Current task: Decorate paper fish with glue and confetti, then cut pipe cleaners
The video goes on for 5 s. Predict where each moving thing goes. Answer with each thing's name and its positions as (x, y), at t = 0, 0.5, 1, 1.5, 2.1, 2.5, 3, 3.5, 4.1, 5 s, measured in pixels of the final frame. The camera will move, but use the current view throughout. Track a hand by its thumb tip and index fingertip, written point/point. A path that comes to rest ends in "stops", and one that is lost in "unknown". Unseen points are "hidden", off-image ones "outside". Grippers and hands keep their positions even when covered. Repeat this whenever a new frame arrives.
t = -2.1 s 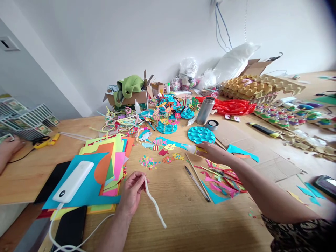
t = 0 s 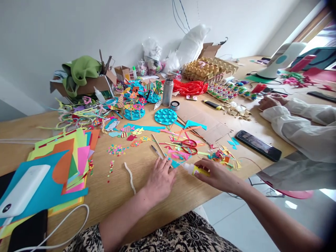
glue bottle with yellow label: (196, 170) (193, 170) (192, 171) (193, 166) (185, 145) (154, 122) (145, 120) stops
left hand: (176, 178)/(177, 169) (174, 176)/(176, 169) (174, 176)/(175, 169) (176, 177)/(176, 170) (176, 177)/(175, 170) (176, 177)/(176, 169) (176, 178)/(176, 169) (175, 177)/(174, 168) (175, 177)/(174, 169) (171, 172)/(174, 162)
right hand: (195, 172)/(194, 170) (193, 173)/(191, 171) (199, 175)/(193, 173) (197, 170)/(191, 168) (187, 149)/(183, 141) (155, 125)/(154, 120) (147, 123)/(146, 118) (182, 157)/(181, 160) (186, 162)/(182, 165) (184, 164)/(183, 168)

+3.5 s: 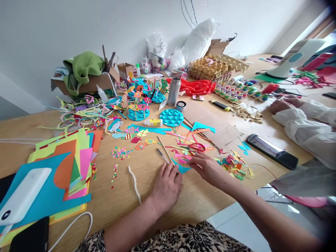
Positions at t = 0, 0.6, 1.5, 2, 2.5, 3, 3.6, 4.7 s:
bunch of blue and pink paper scraps: (182, 164) (182, 164) (184, 167) (182, 165) (175, 167) (173, 168) (174, 170) (171, 176)
left hand: (182, 184)/(182, 174) (183, 184)/(181, 175) (179, 180)/(182, 169) (172, 168)/(176, 169) (172, 168)/(173, 173) (170, 167)/(172, 171) (175, 170)/(177, 175) (168, 166)/(169, 171)
right hand: (190, 163)/(189, 166) (194, 168)/(190, 170) (193, 171)/(191, 175) (188, 170)/(187, 174) (182, 168)/(180, 172) (182, 173)/(174, 171) (175, 165)/(177, 167) (174, 177)/(166, 174)

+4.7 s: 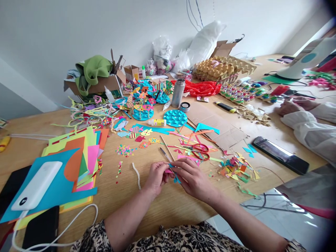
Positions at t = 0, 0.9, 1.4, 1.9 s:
bunch of blue and pink paper scraps: (173, 174) (203, 165) (221, 159) hidden
left hand: (171, 164)/(172, 170) (179, 166)/(181, 162) (178, 192)/(177, 179) (127, 170)/(132, 174)

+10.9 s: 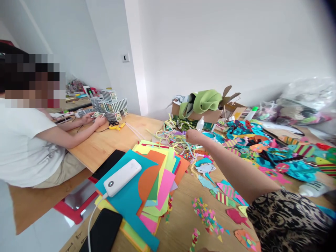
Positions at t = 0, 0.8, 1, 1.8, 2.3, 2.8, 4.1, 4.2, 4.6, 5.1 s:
pale yellow pipe cleaner: hidden hidden (180, 148) (192, 215) (186, 154) hidden hidden hidden hidden hidden
light blue pipe cleaner: hidden hidden hidden hidden hidden (193, 144) (210, 251) outside outside outside
right hand: (182, 139)/(184, 138) (177, 141)/(182, 146) (180, 147)/(183, 153) (213, 218)/(222, 223) (189, 155)/(190, 156) (196, 145)/(199, 149) outside outside outside outside

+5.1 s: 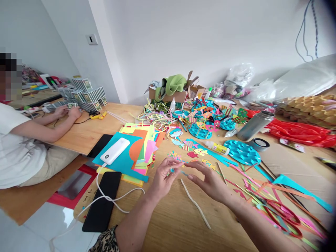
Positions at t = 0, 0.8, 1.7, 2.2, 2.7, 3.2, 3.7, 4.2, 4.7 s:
light blue pipe cleaner: (178, 165) (178, 167) (206, 205) (206, 198) (203, 196) (199, 197) (195, 174) (209, 191) (202, 188)
left hand: (179, 169)/(184, 164) (174, 166)/(178, 163) (175, 169)/(179, 170) (176, 167)/(179, 168) (176, 170)/(178, 174) (176, 171)/(178, 175) (171, 164)/(172, 166) (186, 175)/(186, 180) (186, 176)/(185, 181)
right hand: (187, 175)/(183, 168) (181, 170)/(180, 178) (178, 168)/(180, 177) (179, 166)/(177, 174) (182, 169)/(180, 173) (184, 170)/(183, 175) (203, 179)/(208, 187) (202, 188)/(194, 184) (192, 180)/(188, 187)

